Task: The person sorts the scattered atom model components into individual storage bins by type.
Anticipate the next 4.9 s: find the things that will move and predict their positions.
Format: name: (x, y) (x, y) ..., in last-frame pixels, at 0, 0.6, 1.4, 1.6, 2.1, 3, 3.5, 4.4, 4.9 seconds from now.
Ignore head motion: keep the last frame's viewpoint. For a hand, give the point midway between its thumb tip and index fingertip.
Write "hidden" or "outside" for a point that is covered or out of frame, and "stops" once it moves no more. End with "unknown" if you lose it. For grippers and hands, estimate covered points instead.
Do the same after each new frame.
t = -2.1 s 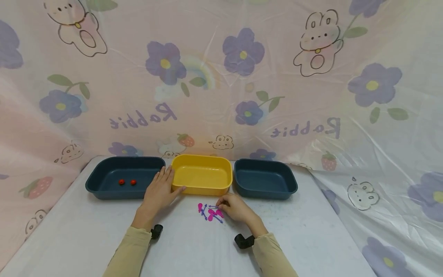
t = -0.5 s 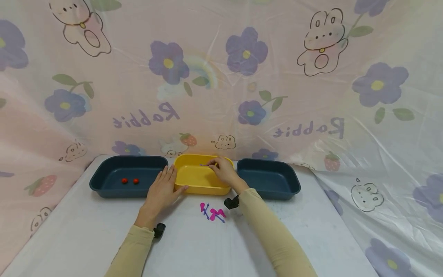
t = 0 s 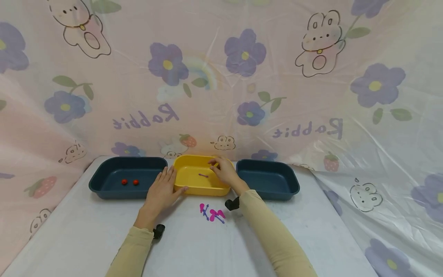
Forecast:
purple bond stick: (220, 219) (220, 219) (220, 219) (220, 219) (219, 219) (220, 219) (221, 210) (215, 180) (212, 171)
right hand: (211, 166) (218, 171) (223, 206) (224, 214) (223, 222) (224, 223) (226, 214) (218, 184) (214, 173)

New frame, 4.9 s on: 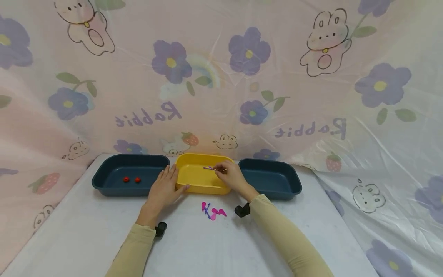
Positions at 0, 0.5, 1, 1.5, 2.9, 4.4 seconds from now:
right hand: (216, 172) (215, 169) (215, 168) (216, 170) (210, 208) (210, 209)

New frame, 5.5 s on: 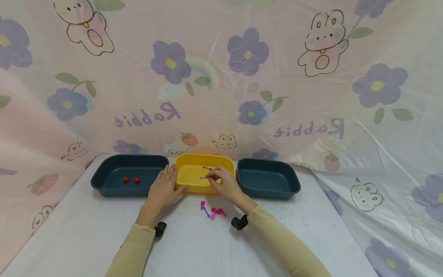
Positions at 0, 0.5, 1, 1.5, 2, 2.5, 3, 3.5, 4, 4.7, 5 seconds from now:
purple bond stick: (204, 178) (202, 168) (204, 165) (203, 164) (201, 170) stops
right hand: (209, 180) (206, 171) (207, 167) (207, 166) (207, 166) (208, 174) (210, 191) (210, 210) (209, 218) stops

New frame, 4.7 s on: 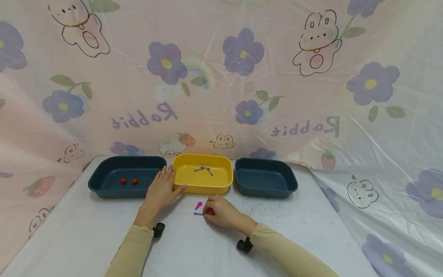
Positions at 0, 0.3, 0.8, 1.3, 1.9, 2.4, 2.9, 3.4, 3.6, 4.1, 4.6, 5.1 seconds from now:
purple bond stick: (199, 214) (201, 218) (202, 209) (203, 197) (204, 180) (203, 172) (204, 166) (205, 166) (205, 172) stops
right hand: (205, 218) (206, 215) (207, 209) (208, 197) (210, 182) (209, 173) (208, 167) (209, 166) (210, 166) (220, 165) (259, 165) (289, 173)

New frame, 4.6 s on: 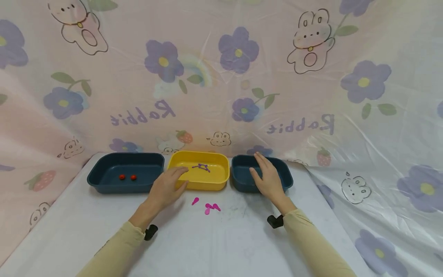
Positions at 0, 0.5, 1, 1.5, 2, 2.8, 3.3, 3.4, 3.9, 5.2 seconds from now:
pink teardrop orbital piece: (196, 200) (196, 200) (197, 200) (197, 200) (197, 200) (212, 187) (235, 175) (238, 173) (248, 166) (247, 175)
left hand: (190, 178) (198, 200) (197, 208) (197, 207) (197, 205) (212, 193) (234, 180) (238, 178) (249, 171) (253, 167)
right hand: (254, 161) (284, 169) (290, 174) stops

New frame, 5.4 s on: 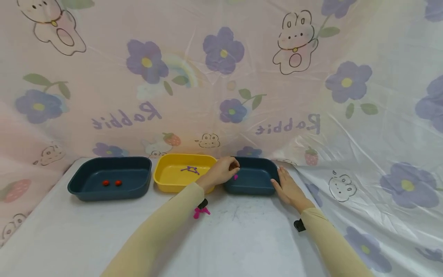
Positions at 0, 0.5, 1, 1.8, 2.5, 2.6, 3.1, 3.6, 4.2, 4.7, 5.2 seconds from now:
pink teardrop orbital piece: (197, 215) (197, 215) (197, 215) (197, 215) (196, 215) (195, 216) (202, 211) (215, 199) (232, 183) (241, 176) (244, 173)
left hand: (242, 170) (232, 178) (213, 196) (202, 214) (201, 213) (200, 214) (205, 207) (217, 196) (233, 180) (243, 172) (246, 169)

